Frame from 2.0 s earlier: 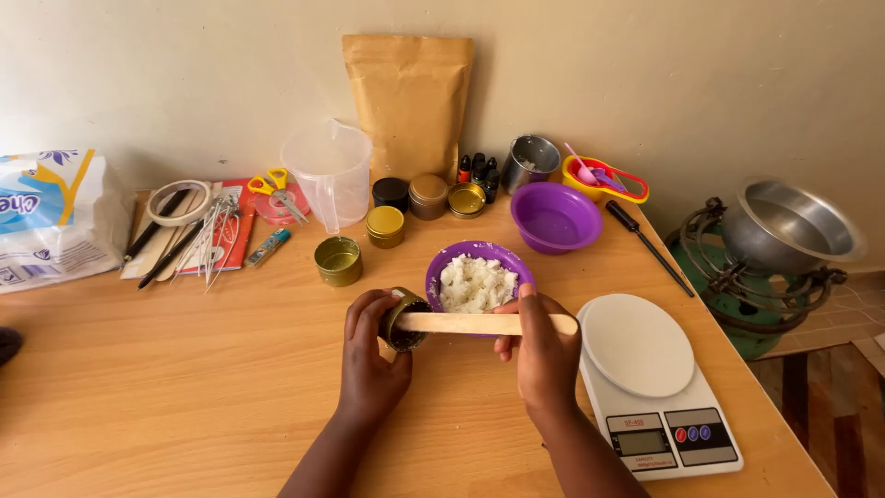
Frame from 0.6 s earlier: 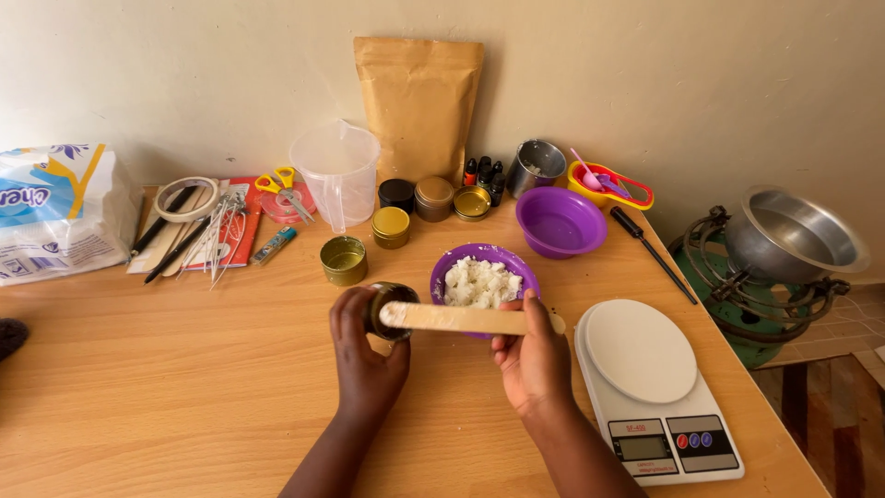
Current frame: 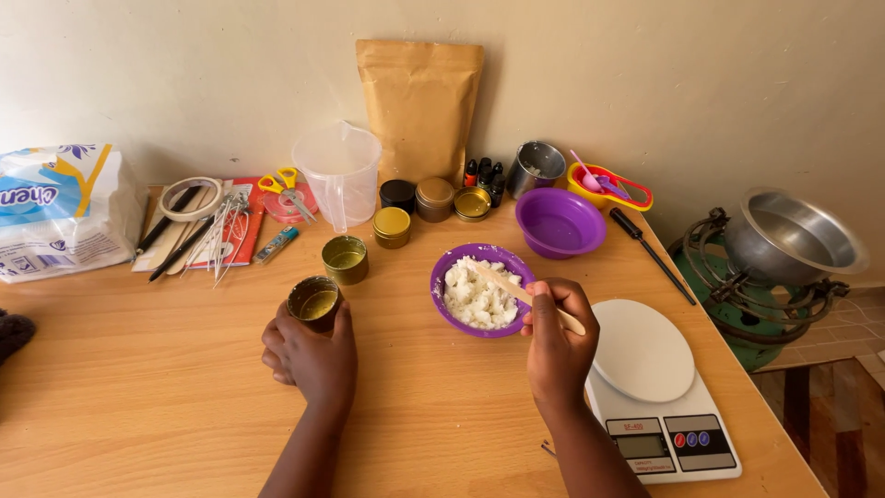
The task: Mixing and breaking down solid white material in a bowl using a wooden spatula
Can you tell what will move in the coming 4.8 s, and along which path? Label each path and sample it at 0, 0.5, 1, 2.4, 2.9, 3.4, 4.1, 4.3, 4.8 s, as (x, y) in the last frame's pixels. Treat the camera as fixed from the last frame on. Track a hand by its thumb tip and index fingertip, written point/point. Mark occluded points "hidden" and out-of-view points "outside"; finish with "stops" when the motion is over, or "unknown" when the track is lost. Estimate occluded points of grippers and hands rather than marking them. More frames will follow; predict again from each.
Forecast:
wooden spatula: (526, 296) (524, 303) (513, 288) (536, 301) (513, 310) (487, 323) (513, 349) (488, 373) (496, 324)
purple bowl of white chunks: (483, 290) (483, 290) (483, 290) (462, 309) (472, 346) (441, 382) (446, 369) stops
left hand: (346, 308)/(287, 307) (339, 312)/(281, 302) (340, 314)/(302, 294) (388, 323)/(392, 300) (382, 305)/(406, 312) (388, 321)/(404, 317) (403, 325)/(407, 331) (402, 319)/(408, 330) (379, 308)/(412, 327)
right hand: (540, 287)/(531, 292) (541, 289)/(526, 297) (564, 275)/(542, 278) (570, 284)/(553, 290) (556, 283)/(541, 294) (535, 284)/(524, 296) (576, 325)/(545, 319) (520, 352)/(501, 346) (527, 319)/(542, 304)

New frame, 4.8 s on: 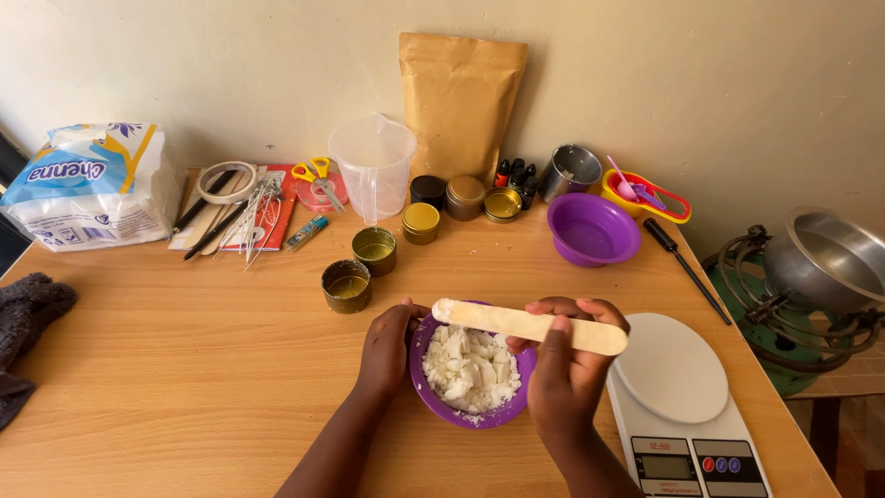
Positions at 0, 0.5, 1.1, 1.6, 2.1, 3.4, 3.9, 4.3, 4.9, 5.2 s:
wooden spatula: (530, 325) (511, 334) (511, 338) (512, 329) (553, 306) (518, 312) (502, 325) (513, 314) (513, 314) (506, 317)
left hand: (408, 300)/(438, 321) (407, 297)/(443, 325) (405, 294)/(445, 326) (404, 294)/(446, 328) (399, 295)/(442, 314) (394, 295)/(441, 317) stops
right hand: (562, 322)/(578, 309) (536, 318)/(549, 326) (543, 321)/(550, 332) (552, 313)/(553, 323) (599, 289)/(593, 290) (569, 298)/(551, 298) (548, 304)/(530, 308) (561, 303)/(543, 303) (563, 303)/(544, 305) (553, 304)/(535, 305)

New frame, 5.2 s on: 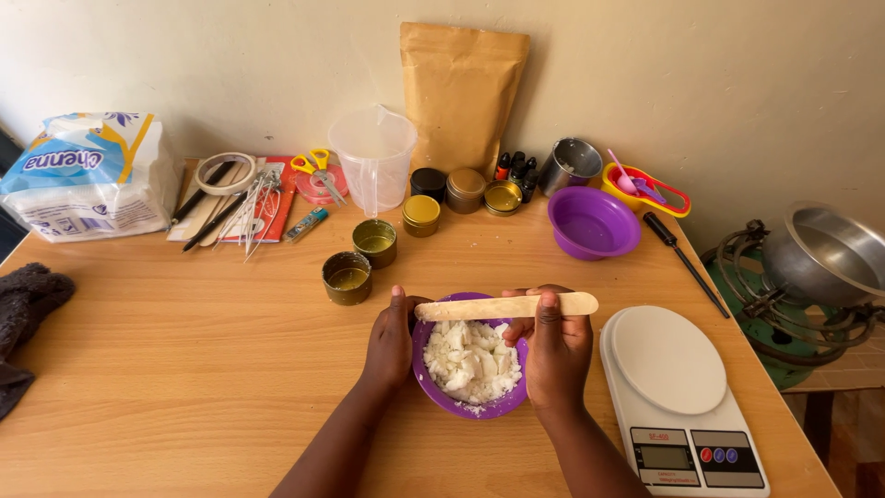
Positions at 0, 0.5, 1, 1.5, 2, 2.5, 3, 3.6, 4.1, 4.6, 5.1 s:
wooden spatula: (506, 307) (513, 313) (502, 314) (512, 339) (539, 344) (549, 355) (547, 352) (579, 345) (562, 362) (538, 356) (540, 336)
left hand: (390, 290)/(440, 311) (391, 285)/(442, 307) (389, 284)/(440, 317) (399, 285)/(445, 316) (429, 312)/(444, 321) (431, 321)/(446, 318) stops
right hand: (554, 294)/(535, 296) (561, 293)/(540, 296) (549, 297)/(530, 314) (555, 304)/(546, 323) (588, 316)/(562, 322) (574, 320)/(567, 344) (562, 320)/(554, 343) (640, 330)/(615, 344) (593, 345)/(575, 363) (563, 339)/(548, 352) (570, 306)/(545, 333)

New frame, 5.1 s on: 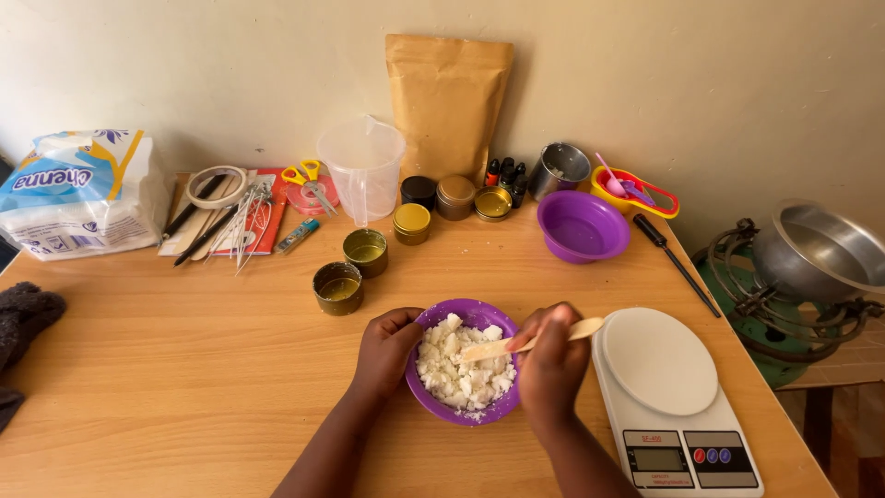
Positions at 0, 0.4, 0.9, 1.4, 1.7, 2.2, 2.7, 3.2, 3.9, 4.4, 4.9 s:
wooden spatula: (530, 342) (574, 342) (540, 359) (528, 338) (546, 334) (524, 339) (556, 350) (508, 354) (545, 344) (531, 354) (522, 354)
right hand: (558, 311)/(535, 339) (618, 316)/(587, 337) (564, 339)/(546, 357) (555, 297)/(529, 337) (597, 286)/(569, 315) (558, 328)/(538, 337) (593, 333)/(569, 350) (518, 333)/(503, 357) (575, 316)/(554, 345) (552, 334)/(536, 356) (540, 329)/(518, 360)

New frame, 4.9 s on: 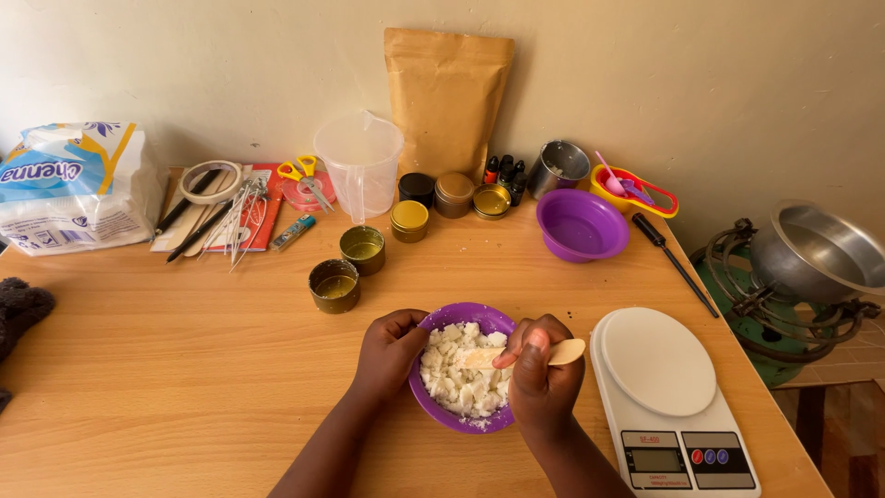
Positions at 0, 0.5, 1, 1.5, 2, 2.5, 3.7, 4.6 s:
wooden spatula: (520, 356) (506, 347) (547, 351) (519, 354) (557, 330) (535, 350) (541, 354) (554, 355)
right hand: (539, 330)/(516, 361) (522, 318)/(501, 348) (569, 332)/(554, 351) (521, 327)/(509, 359) (595, 294)/(571, 317) (551, 325)/(530, 351) (564, 334)/(546, 357) (585, 318)/(568, 350)

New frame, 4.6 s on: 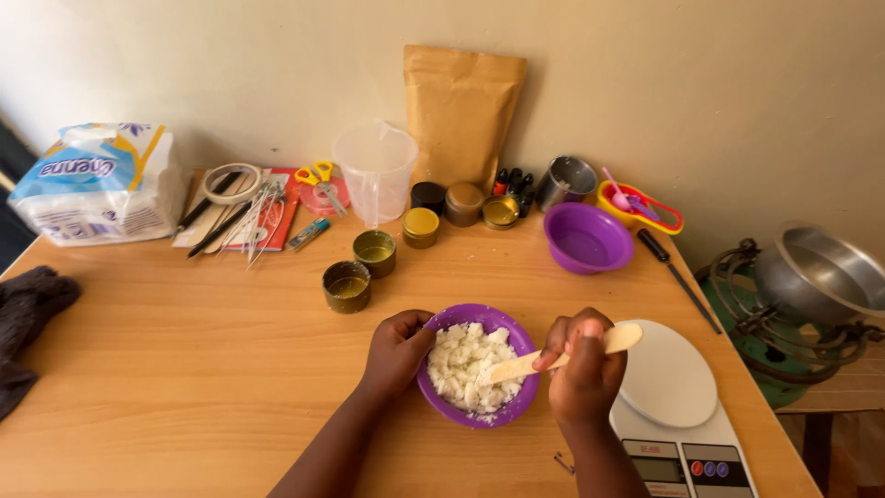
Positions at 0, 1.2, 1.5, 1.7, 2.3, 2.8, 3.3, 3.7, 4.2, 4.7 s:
wooden spatula: (559, 357) (530, 362) (526, 364) (528, 364) (529, 362) (531, 363) (589, 350) (556, 368) (539, 350) (593, 349)
right hand: (590, 322)/(573, 354) (530, 334)/(510, 375) (533, 332)/(512, 373) (534, 331)/(514, 375) (538, 329)/(515, 371) (540, 328)/(520, 369) (645, 320)/(601, 350) (584, 335)/(559, 372) (559, 310)/(540, 347) (637, 318)/(602, 353)

